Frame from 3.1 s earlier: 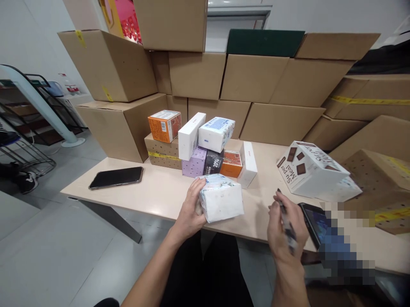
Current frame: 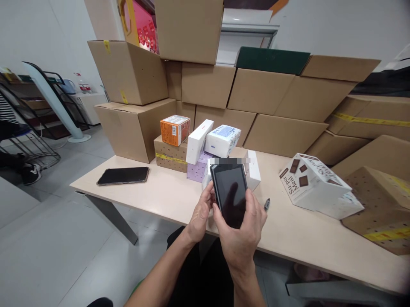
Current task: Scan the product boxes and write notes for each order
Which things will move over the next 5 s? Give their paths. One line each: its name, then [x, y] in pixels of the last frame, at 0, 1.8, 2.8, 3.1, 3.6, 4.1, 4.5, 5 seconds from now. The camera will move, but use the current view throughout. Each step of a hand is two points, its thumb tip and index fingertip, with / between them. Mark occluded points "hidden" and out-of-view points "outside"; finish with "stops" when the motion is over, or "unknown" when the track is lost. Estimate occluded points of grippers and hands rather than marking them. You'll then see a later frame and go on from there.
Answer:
small white and blue tissue pack: [208, 174] hidden [267, 170] stops
black handheld scanner: [231, 194] [331, 244] stops
white Super Meal box: [311, 183] [311, 183] [311, 183] [309, 180] [329, 183] [224, 205] stops
right hand: [218, 202]/[249, 188] [269, 222]/[276, 208] [281, 172]/[290, 168] [309, 176]/[346, 177] [343, 211]/[391, 194] [251, 196]/[253, 180] [252, 206]/[245, 197] [248, 230]/[248, 207]

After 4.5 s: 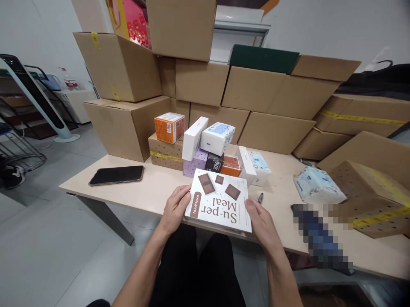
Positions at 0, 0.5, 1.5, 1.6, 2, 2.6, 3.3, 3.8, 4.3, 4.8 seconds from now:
black pen: [260, 200] [260, 200] [260, 200] [260, 200] [260, 200] [260, 200] [254, 205] [265, 190] [261, 186] [262, 185]
white Super Meal box: [219, 201] [217, 201] [221, 209] [224, 207] [225, 191] [221, 198] [217, 197] stops
right hand: [247, 200]/[240, 192] [243, 223]/[243, 202] [235, 236]/[250, 203] [241, 229]/[248, 203] [245, 207]/[241, 195] [247, 198]/[238, 195] [263, 208]/[258, 209] [252, 188]/[251, 193] [248, 188]/[242, 193] [246, 189]/[241, 194]

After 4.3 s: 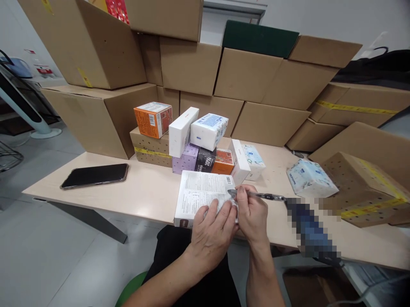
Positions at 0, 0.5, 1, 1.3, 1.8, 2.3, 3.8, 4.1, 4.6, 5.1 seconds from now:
black pen: [258, 195] [261, 197] [262, 210] [249, 206] [250, 197] stops
black handheld scanner: [311, 229] [311, 229] [311, 229] [311, 229] [306, 226] [266, 220] [234, 214] [234, 214] [236, 216] [289, 227]
left hand: [233, 221]/[235, 207] [235, 220]/[235, 207] [236, 220]/[235, 206] [236, 220]/[234, 206] [236, 218]/[234, 205] [232, 220]/[233, 206] [212, 214]/[217, 192] [212, 214]/[216, 193] [211, 213]/[215, 194] [212, 213]/[217, 198]
right hand: [241, 188]/[235, 191] [239, 188]/[233, 193] [265, 205]/[257, 190] [256, 202]/[251, 192] [298, 225]/[320, 227] [256, 231]/[285, 215] [223, 225]/[252, 207] [223, 224]/[252, 206] [223, 224]/[253, 207] [273, 231]/[309, 226]

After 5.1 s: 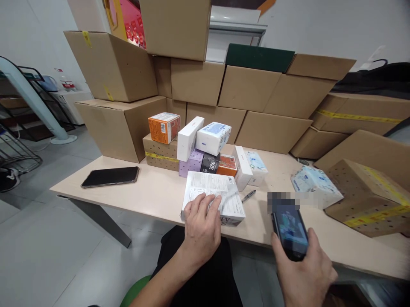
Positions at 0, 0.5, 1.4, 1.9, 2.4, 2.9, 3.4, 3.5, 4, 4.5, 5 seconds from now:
black handheld scanner: [289, 227] [295, 224] [304, 231] stops
white Super Meal box: [213, 197] [213, 195] [213, 197] [205, 182] [202, 172] stops
light blue floral tissue pack: [316, 186] [316, 186] [316, 186] [316, 186] [316, 186] [313, 182] [310, 179] [292, 191] [226, 213] [233, 209] [232, 210]
left hand: [216, 212]/[221, 198] [189, 200]/[185, 183] [187, 205]/[185, 184] [179, 196]/[178, 177] [183, 191]/[173, 182] [189, 197]/[188, 199] [188, 197]/[187, 201] [188, 197]/[188, 200] [190, 203]/[199, 202] [201, 217]/[203, 205] [191, 208]/[194, 194]
right hand: [275, 233]/[311, 229] [287, 227]/[311, 228] [238, 223]/[237, 212] [224, 203]/[227, 192] [251, 194]/[256, 182] [307, 182]/[321, 186] [328, 197]/[344, 186] [313, 216]/[324, 203] [250, 229]/[253, 208] [254, 229]/[256, 209] [251, 225]/[250, 208]

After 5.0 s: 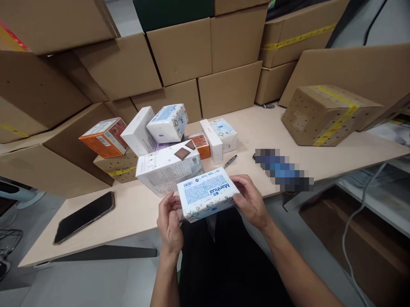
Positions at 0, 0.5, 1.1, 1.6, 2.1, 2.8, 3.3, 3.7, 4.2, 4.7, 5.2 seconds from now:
black pen: [230, 161] [230, 161] [230, 158] [281, 150] [231, 159] [228, 160] [227, 160] [257, 154] [239, 163] [249, 168] [249, 168]
light blue floral tissue pack: [207, 194] [208, 186] [209, 185] [209, 183] [205, 184] [204, 185] [204, 185] [209, 182] stops
left hand: [172, 210]/[173, 193] [190, 210]/[180, 194] [196, 207]/[181, 190] [207, 205]/[206, 191] [213, 198]/[209, 182] [212, 196]/[209, 183] [212, 196]/[209, 183] [211, 196]/[208, 183] [209, 194]/[207, 184] [208, 215]/[213, 209] [203, 218]/[208, 215]
right hand: [233, 194]/[229, 178] [235, 192]/[234, 178] [233, 165]/[227, 166] [253, 149]/[251, 150] [212, 164]/[211, 170] [209, 165]/[209, 171] [209, 164]/[209, 170] [234, 151]/[230, 154] [237, 169]/[240, 166] [273, 178]/[286, 162] [272, 177]/[289, 160]

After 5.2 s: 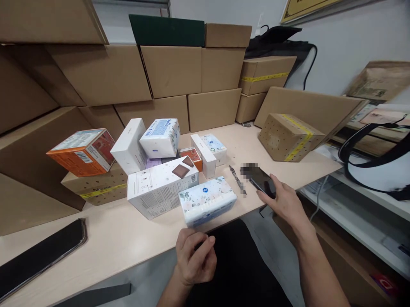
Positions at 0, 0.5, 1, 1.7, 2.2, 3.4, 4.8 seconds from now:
black handheld scanner: [259, 180] [259, 180] [280, 211] [238, 240] [235, 231] [272, 178] [272, 178]
light blue floral tissue pack: [207, 201] [207, 201] [207, 201] [207, 201] [207, 201] [209, 203] [233, 144]
left hand: [204, 241]/[213, 237] [204, 242]/[213, 237] [227, 247]/[231, 233] [228, 251]/[206, 229] [226, 245]/[202, 221] [194, 225]/[192, 211] [213, 214]/[211, 202]
right hand: [259, 190]/[270, 174] [261, 190]/[270, 175] [271, 222]/[291, 193] [233, 251]/[257, 224] [230, 244]/[253, 217] [254, 191]/[264, 171] unknown

